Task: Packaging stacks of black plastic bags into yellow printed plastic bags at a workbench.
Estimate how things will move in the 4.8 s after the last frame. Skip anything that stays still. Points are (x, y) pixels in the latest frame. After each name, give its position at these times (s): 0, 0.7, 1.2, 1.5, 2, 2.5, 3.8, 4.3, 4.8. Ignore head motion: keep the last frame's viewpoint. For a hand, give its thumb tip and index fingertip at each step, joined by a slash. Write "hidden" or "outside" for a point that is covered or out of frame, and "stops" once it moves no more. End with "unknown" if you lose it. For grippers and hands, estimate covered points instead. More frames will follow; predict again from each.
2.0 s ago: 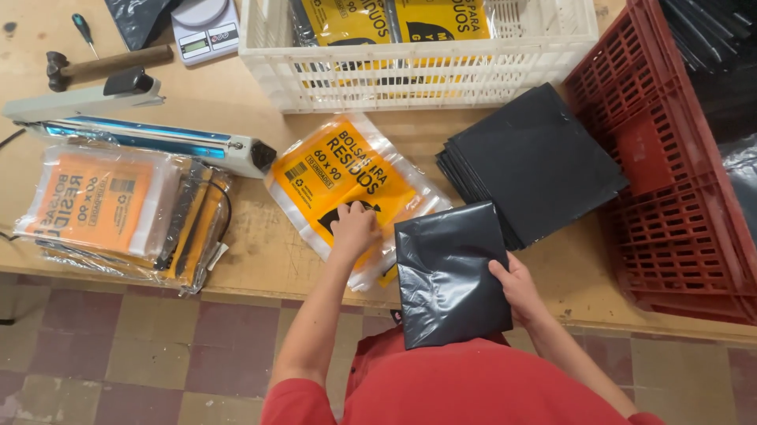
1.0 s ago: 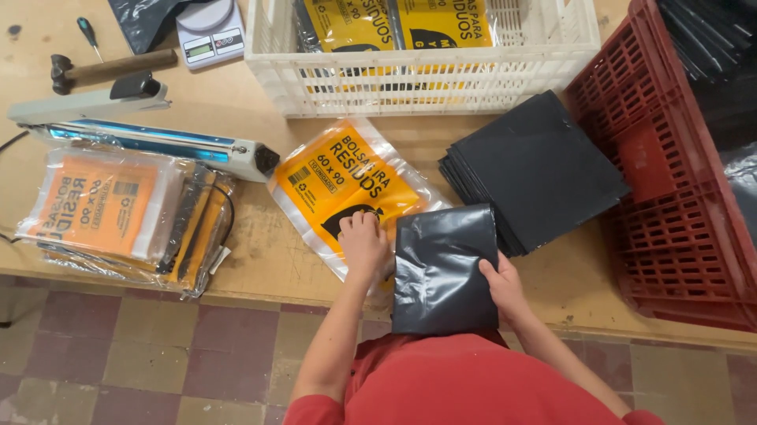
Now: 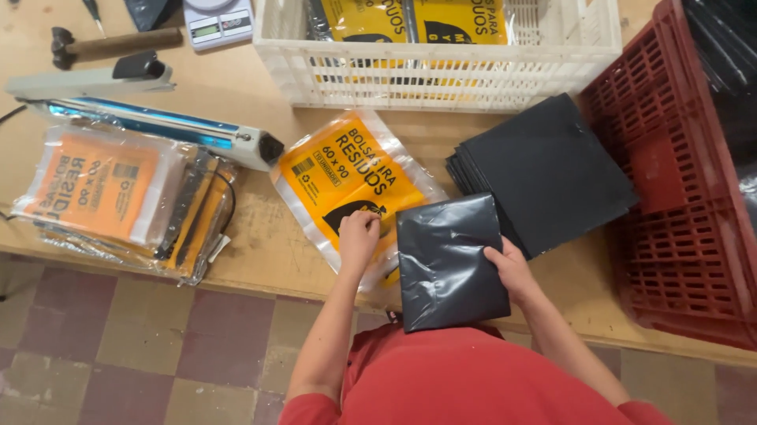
folded stack of black plastic bags: (452, 262) (403, 265) (410, 263) (397, 235) (399, 82) hidden hidden hidden hidden
yellow printed plastic bag: (352, 189) (348, 181) (389, 245) (393, 221) (379, 60) (357, 11) stops
folded stack of black plastic bags: (550, 174) (550, 174) (550, 174) (550, 174) (550, 174) (556, 179) (444, 277) (496, 259) (485, 260)
yellow printed plastic bag: hidden hidden hidden hidden (389, 231) (389, 231) (389, 231) (384, 226) (358, 191)
left hand: (377, 221)/(379, 221) (358, 241)/(357, 228) (371, 328)/(368, 328) (415, 316)/(374, 258) (328, 68)/(347, 52) (431, 160)/(436, 153) (415, 253)/(426, 242) (360, 203)/(352, 177) (310, 164)/(295, 152)
right hand: (486, 247)/(482, 234) (422, 190)/(429, 190) (464, 271)/(471, 280) (422, 255)/(432, 267) (494, 225)/(507, 200) (512, 219)/(516, 203) (471, 257)/(474, 248) (540, 255)/(538, 254) (528, 257)/(526, 251)

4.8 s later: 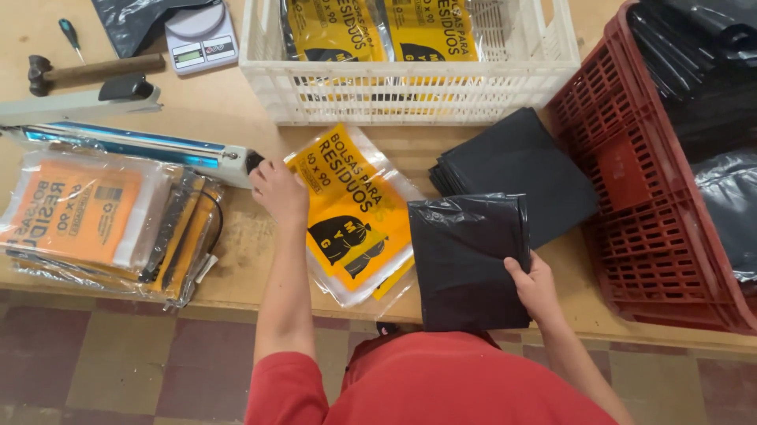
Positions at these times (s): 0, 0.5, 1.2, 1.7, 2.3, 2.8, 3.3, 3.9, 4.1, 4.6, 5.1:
folded stack of black plastic bags: (470, 262) (449, 266) (435, 269) (437, 268) (431, 267) (415, 265) (390, 276) (382, 275) (382, 276) (396, 274) (398, 228)
yellow printed plastic bag: (343, 203) (338, 200) (338, 199) (339, 201) (333, 198) (333, 196) (331, 196) (326, 197) (326, 197) (384, 258) (375, 212)
left hand: (294, 179)/(279, 167) (366, 233)/(361, 233) (365, 227)/(363, 228) (367, 227)/(365, 230) (365, 223)/(356, 217) (358, 225)/(359, 220) (354, 246)/(356, 244) (314, 266)/(310, 268) (314, 268)/(312, 268) (355, 339)/(351, 340) (355, 224)/(366, 205)
right hand: (510, 257)/(508, 252) (483, 257)/(481, 250) (467, 259)/(469, 249) (470, 258)/(468, 249) (461, 254)/(459, 242) (435, 250)/(435, 239) (407, 201)/(417, 197) (388, 194)/(396, 186) (387, 202)/(392, 202) (443, 294)/(455, 295) (474, 242)/(464, 241)

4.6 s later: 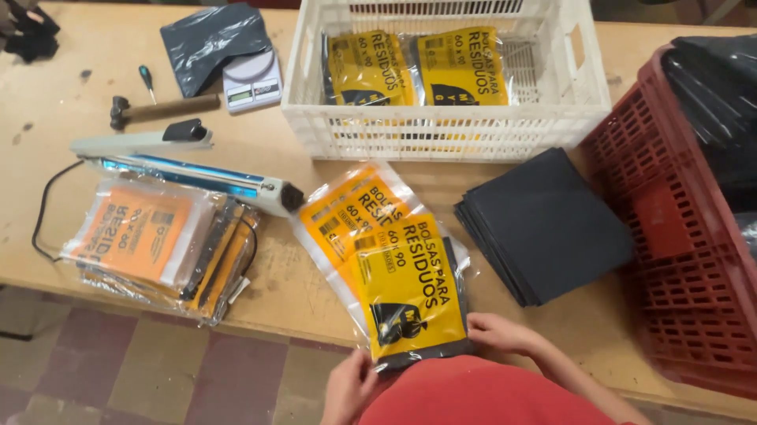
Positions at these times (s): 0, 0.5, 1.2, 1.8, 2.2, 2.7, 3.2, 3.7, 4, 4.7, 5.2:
folded stack of black plastic bags: (416, 309) (412, 267) hidden hidden hidden hidden hidden hidden hidden hidden hidden
yellow printed plastic bag: (408, 289) (399, 243) (449, 70) stops
folded stack of black plastic bags: (550, 224) (550, 224) (550, 221) (545, 225) (474, 297) (499, 274) (474, 316) (469, 317) (471, 313) (471, 321) (462, 324)
yellow printed plastic bag: (350, 218) (350, 218) (350, 218) (385, 239) (378, 241) (375, 242) (370, 235) stops
left hand: (373, 372)/(368, 372) (374, 260)/(386, 243) (491, 188)/(482, 184) (430, 225)/(446, 244) (448, 272)/(454, 261) (410, 311)/(398, 294) (409, 277)/(395, 271) (399, 272)/(400, 274) (397, 273)/(401, 276) (406, 271)/(399, 267) (406, 257)/(400, 249)
right hand: (465, 333)/(476, 335) (489, 288)/(480, 285) (515, 267)/(519, 253) (500, 276)/(501, 281) (479, 292)/(507, 243) (538, 268)/(535, 263) (507, 302)/(503, 290) (503, 304)/(498, 290) (500, 302)/(500, 280) (499, 312)/(500, 284) (484, 310)/(477, 293)

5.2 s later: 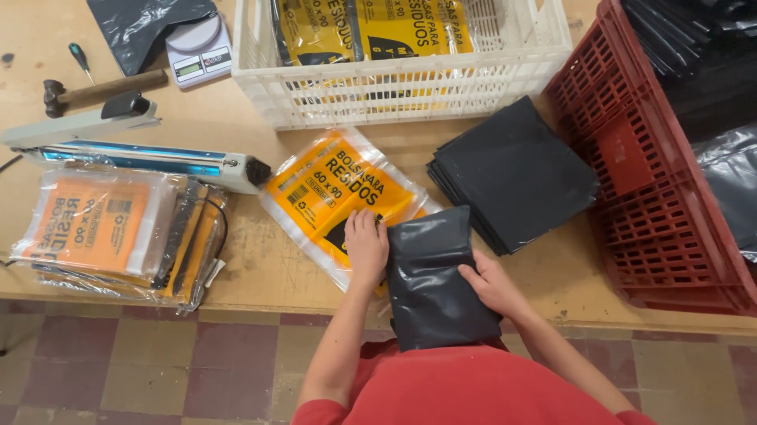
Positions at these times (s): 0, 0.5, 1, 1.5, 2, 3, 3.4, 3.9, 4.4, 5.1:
folded stack of black plastic bags: (440, 280) (408, 276) (406, 280) (382, 243) (362, 108) hidden hidden hidden hidden hidden
yellow printed plastic bag: (343, 202) (340, 197) (358, 219) (382, 227) (357, 81) (418, 30) stops
folded stack of black plastic bags: (517, 172) (517, 172) (517, 172) (517, 172) (517, 172) (521, 170) (448, 208) (419, 256) (465, 244) (457, 277)
yellow printed plastic bag: hidden hidden hidden (397, 258) (397, 258) (388, 234) (342, 211) (353, 218) (349, 218) (345, 207)
left hand: (381, 222)/(374, 215) (376, 244)/(378, 225) (358, 300)/(353, 287) (394, 305)/(335, 251) (327, 68)/(327, 54) (402, 271)/(397, 223) (369, 191)/(366, 191) (397, 233)/(404, 224) (388, 285)/(384, 269) (380, 234)/(377, 237)
right hand: (460, 264)/(453, 249) (421, 219)/(429, 212) (426, 220)/(442, 232) (415, 238)/(423, 252) (472, 221)/(476, 199) (490, 211)/(494, 214) (425, 269)/(430, 270) (441, 237)/(463, 195) (504, 232)/(497, 226) (491, 257)/(485, 250)

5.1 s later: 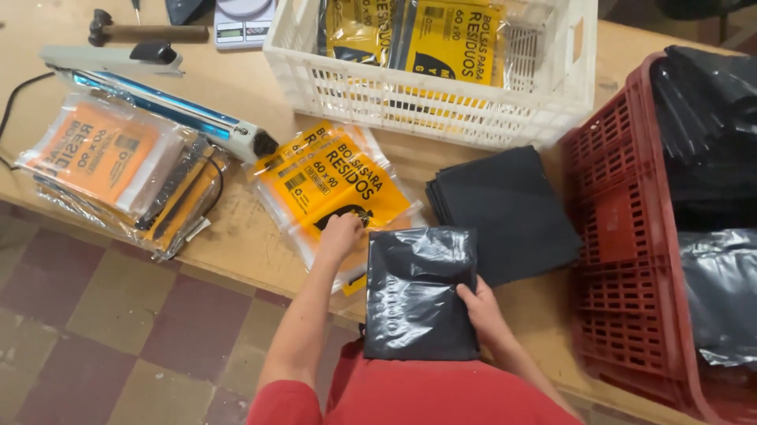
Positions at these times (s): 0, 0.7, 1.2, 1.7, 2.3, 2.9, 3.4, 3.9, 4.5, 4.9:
folded stack of black plastic bags: (421, 294) (417, 285) (406, 293) (383, 295) (371, 282) (372, 283) (372, 278) (368, 281) (376, 204) (398, 97)
yellow printed plastic bag: (337, 197) (333, 194) (333, 191) (334, 191) (322, 195) (313, 212) (312, 212) (365, 223) (389, 196) (381, 186)
left hand: (362, 233)/(359, 235) (352, 233)/(353, 233) (346, 229)/(343, 224) (353, 235)/(350, 229) (307, 269)/(298, 261) (317, 290)/(315, 277) (316, 291)/(315, 277) (316, 288)/(316, 274) (361, 292)/(350, 208) (310, 190)/(325, 176)
right hand: (460, 284)/(458, 276) (457, 278)/(452, 264) (441, 280)/(436, 265) (401, 273)/(398, 255) (388, 200)/(393, 202) (391, 215)/(398, 213) (385, 207)/(385, 214) (413, 267)/(423, 281) (394, 153)/(388, 182) (385, 162)/(376, 181)

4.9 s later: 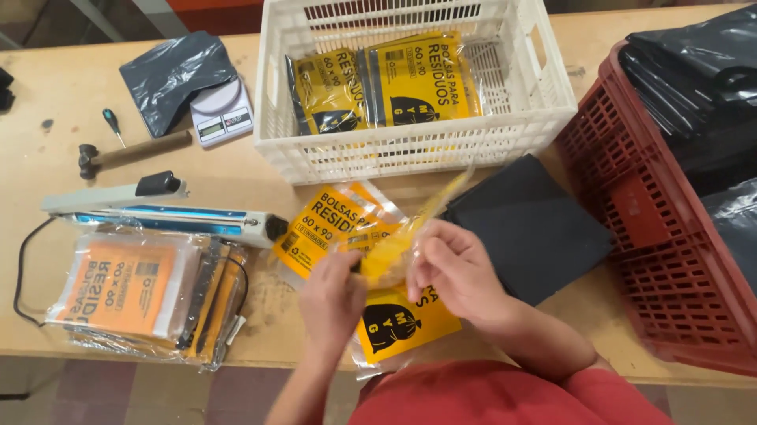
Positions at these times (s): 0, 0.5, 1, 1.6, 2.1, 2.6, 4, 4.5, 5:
folded stack of black plastic bags: (414, 178) (404, 32) hidden hidden hidden hidden hidden hidden hidden
yellow printed plastic bag: (405, 240) (387, 20) (402, 88) stops
folded stack of black plastic bags: (530, 227) (530, 227) (533, 220) (508, 230) (443, 281) (468, 299) (448, 307) (444, 294) (443, 281)
yellow printed plastic bag: (400, 305) (400, 305) (404, 283) (362, 262) (356, 258) (340, 261) (340, 255) (344, 260) (342, 254)
left hand: (348, 275)/(359, 259) outside (383, 263)/(375, 225) (376, 224)/(370, 233) (422, 273)/(428, 264) (389, 306)/(373, 296) (359, 279)/(364, 287) (360, 289)/(369, 291) (365, 278)/(364, 276)
right hand: (425, 245)/(421, 263) (482, 275)/(493, 246) (498, 268)/(502, 249) (473, 274)/(473, 274) (457, 278)/(461, 228) (506, 275)/(501, 267) (475, 288)/(466, 280) (470, 276)/(467, 266) (469, 269)/(466, 262)

